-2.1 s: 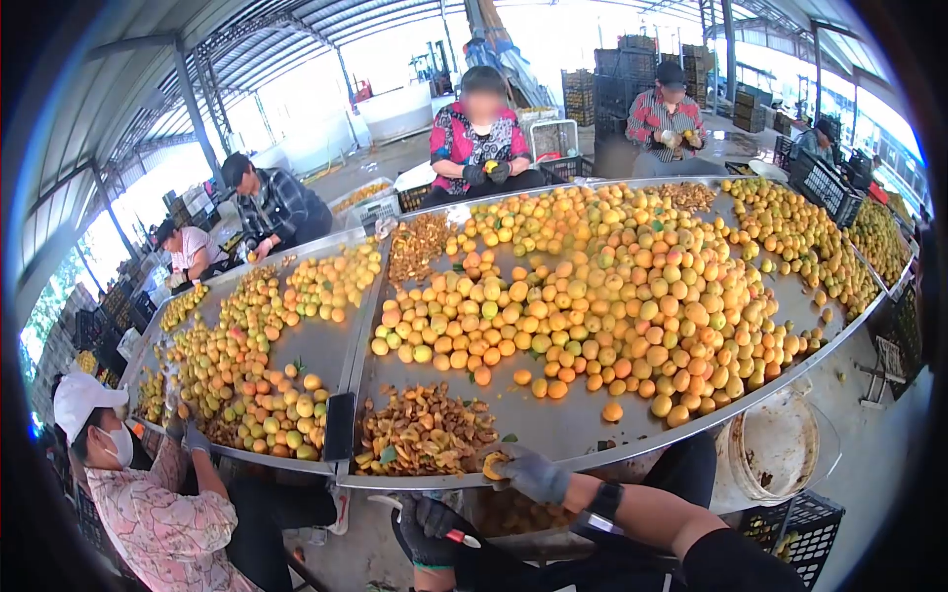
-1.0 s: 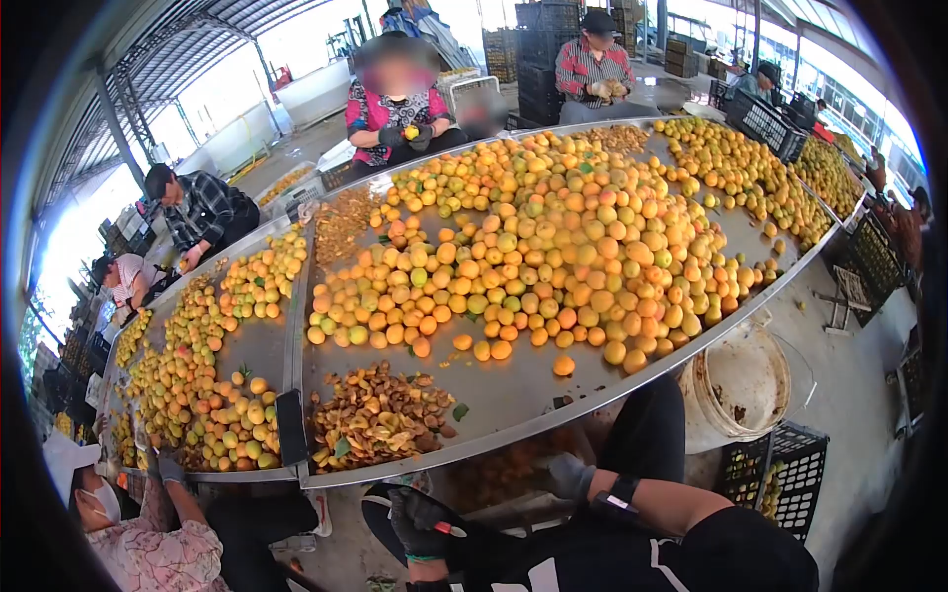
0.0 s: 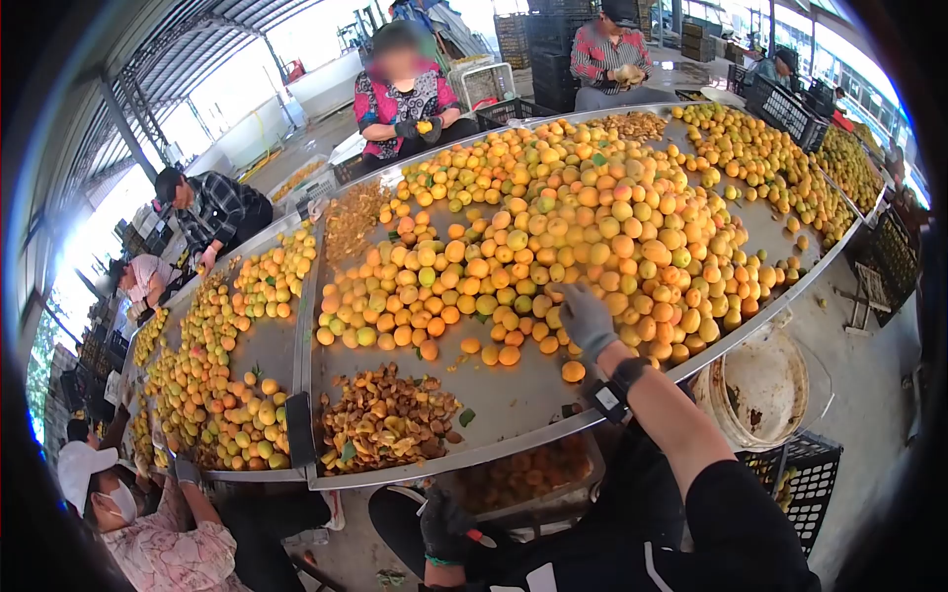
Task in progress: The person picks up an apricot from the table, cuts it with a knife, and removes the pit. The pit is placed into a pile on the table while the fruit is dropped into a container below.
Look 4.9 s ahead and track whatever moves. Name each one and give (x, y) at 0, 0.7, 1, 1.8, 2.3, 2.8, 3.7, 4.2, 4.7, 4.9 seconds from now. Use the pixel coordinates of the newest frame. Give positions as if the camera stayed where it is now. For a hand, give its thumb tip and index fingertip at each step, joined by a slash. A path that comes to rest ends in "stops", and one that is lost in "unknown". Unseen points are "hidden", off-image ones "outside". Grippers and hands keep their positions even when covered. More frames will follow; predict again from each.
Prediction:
red-handled curved knife: (468, 533) (448, 512) (494, 475) (517, 481) (511, 489) (523, 499) (518, 483) (511, 488) (469, 481) (507, 499)
yellow-green apricot: hidden (551, 343) (526, 477) (531, 484) (533, 485) (535, 493) (528, 487) (527, 477) (541, 463) (541, 467)
left hand: (432, 491)/(445, 496) (442, 481)/(452, 484) (495, 476)/(485, 466) (511, 503)/(497, 487) (520, 512)/(520, 500) (529, 512)/(514, 496) (531, 503)/(526, 492) (525, 510)/(507, 489) (492, 503)/(484, 489) (519, 517)/(502, 501)
right hand: (566, 317)/(559, 297) (557, 352)/(550, 333) (519, 476)/(502, 459) (534, 473)/(514, 470) (524, 485)/(519, 477) (539, 475)/(520, 477) (527, 489)/(521, 475) (533, 495)/(518, 465) (532, 483)/(537, 448) (534, 491)/(529, 455)

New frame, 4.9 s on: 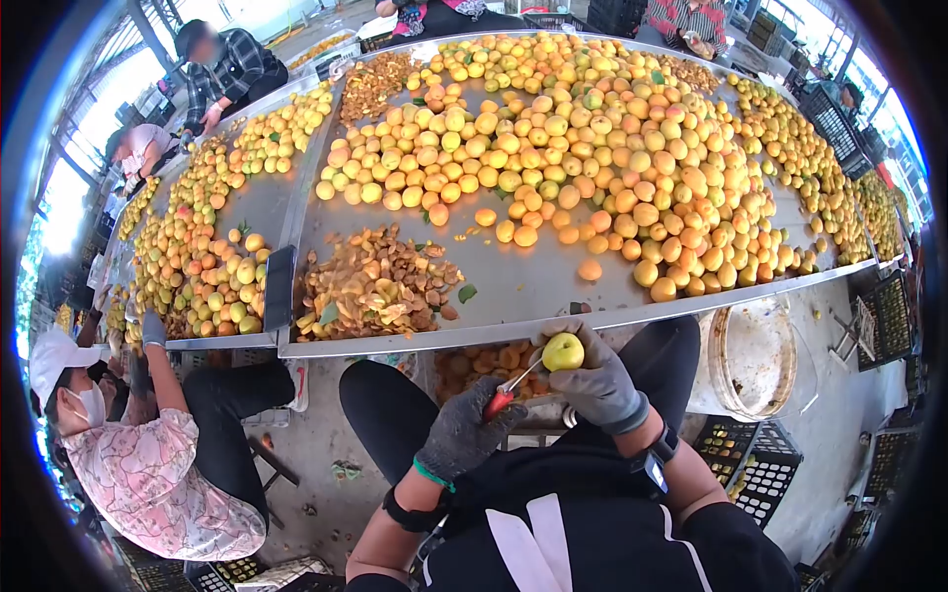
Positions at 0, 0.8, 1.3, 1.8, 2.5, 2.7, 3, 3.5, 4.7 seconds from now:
red-handled curved knife: (510, 389) (516, 413) (515, 396) (508, 377) (518, 368) (509, 365) (507, 368) (510, 375) (516, 359)
yellow-green apricot: (563, 354) (558, 384) (546, 369) (527, 351) (537, 342) (532, 347) (527, 349) (536, 355) (540, 335)
left hand: (520, 413)/(503, 390) (513, 423)/(511, 402) (524, 414)/(519, 401) (519, 382)/(509, 371) (521, 376)/(511, 359) (507, 373)/(501, 355) (501, 377)/(498, 349) (511, 377)/(511, 357) (508, 371)/(505, 312)
right hand: (549, 382)/(551, 336) (544, 411)/(549, 368) (523, 393)/(522, 358) (539, 341)/(515, 331) (524, 359)/(519, 334) (524, 353)/(517, 330) (524, 354)/(511, 335) (526, 368)/(518, 338) (526, 342)/(522, 325)

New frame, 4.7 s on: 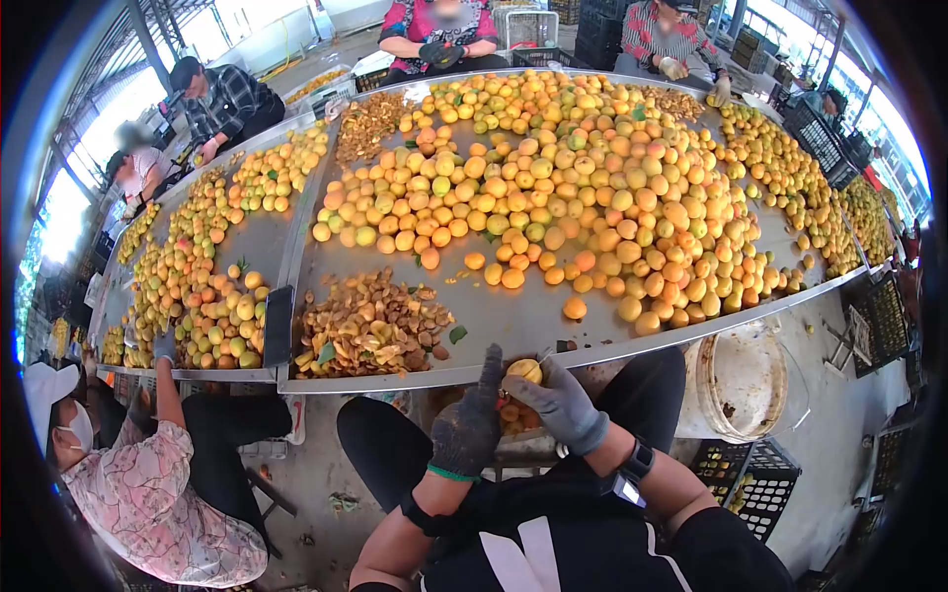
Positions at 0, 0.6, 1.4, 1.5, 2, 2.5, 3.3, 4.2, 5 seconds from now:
red-handled curved knife: (502, 397) (502, 403) (500, 407) (500, 408) (499, 411) (500, 403) (432, 391) (430, 410) (458, 410)
yellow-green apricot: (523, 374) (523, 380) (518, 378) (517, 381) (517, 393) (519, 406) hidden (518, 417) (520, 375)
left hand: (496, 408)/(490, 354) (487, 408)/(487, 354) (494, 417)/(493, 358) (498, 418)/(495, 361) (505, 420)/(507, 373) (512, 414)/(513, 372) (466, 408)/(462, 377) (460, 424)/(460, 398) (484, 424)/(486, 405)
right hand: (510, 382)/(506, 366) (519, 383)/(510, 367) (503, 387)/(504, 374) (502, 388)/(503, 379) (513, 388)/(504, 388) (517, 407)/(507, 393) (542, 299)/(542, 288) (519, 395)/(496, 399) (523, 382)/(508, 361)

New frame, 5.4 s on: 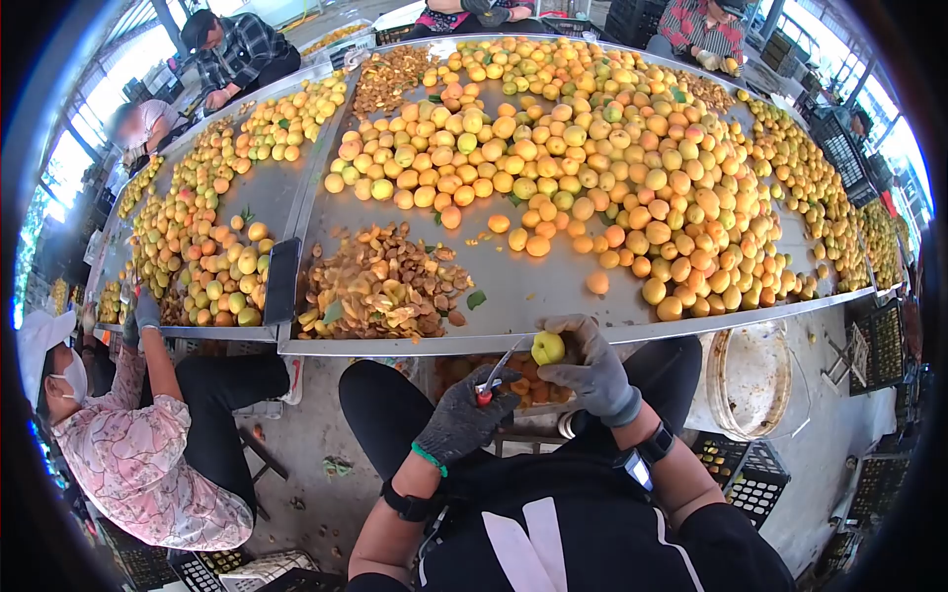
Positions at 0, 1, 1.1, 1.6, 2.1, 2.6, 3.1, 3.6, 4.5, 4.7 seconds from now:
red-handled curved knife: (489, 383) (480, 391) (478, 389) (458, 387) (476, 383) (493, 385) (474, 376) (454, 377) stops
yellow-green apricot: (548, 349) (551, 293) (543, 294) (523, 304) (539, 356) (548, 364) (523, 310) (509, 311) (529, 289) (519, 299)
left hand: (516, 398)/(520, 379) (508, 407)/(509, 386) (506, 406)/(508, 384) (489, 404)/(490, 384) (504, 396)/(500, 374) (519, 399)/(513, 387) (504, 389)/(501, 379) (485, 386)/(482, 377) stops
right hand: (547, 368)/(544, 324) (550, 281)/(546, 282) (539, 276)/(537, 277) (525, 292)/(508, 290) (544, 351)/(523, 340) (543, 345)/(538, 349) (511, 305)/(511, 303) (526, 283)/(499, 294) (535, 284)/(526, 271) (534, 290)/(517, 279)

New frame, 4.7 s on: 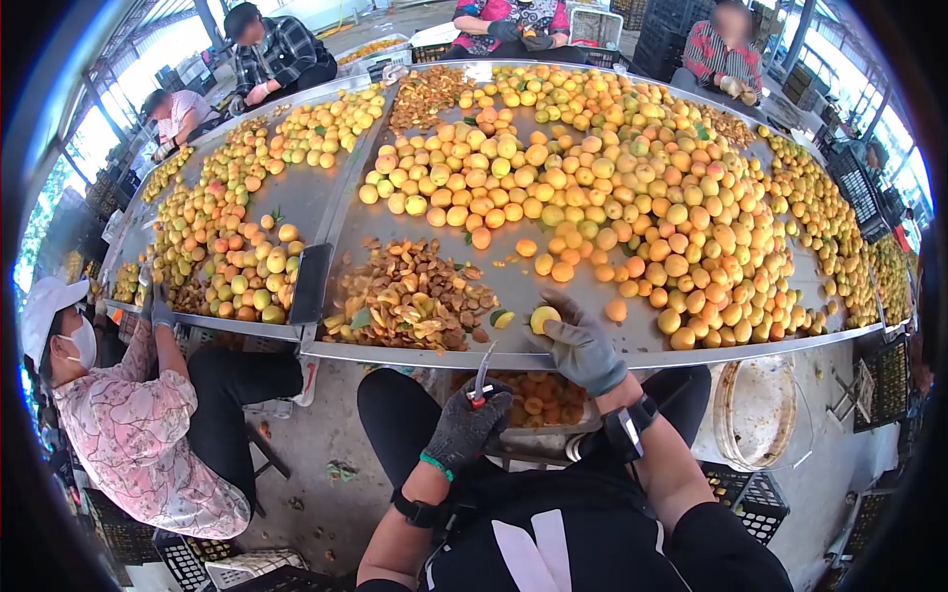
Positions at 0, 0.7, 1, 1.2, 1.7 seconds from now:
red-handled curved knife: (480, 385) (490, 387) (487, 384) (489, 382) (498, 391)
yellow-green apricot: (545, 320) (536, 329) (539, 323) (542, 331) (537, 355)
left hand: (509, 397)/(506, 392) (510, 394)/(500, 373) (506, 393)/(497, 373) (508, 390)/(499, 373) (512, 394)/(505, 376)
right hand: (560, 312)/(544, 301) (535, 334)/(531, 317) (561, 309)/(535, 308) (558, 314)/(528, 315) (544, 365)/(528, 331)

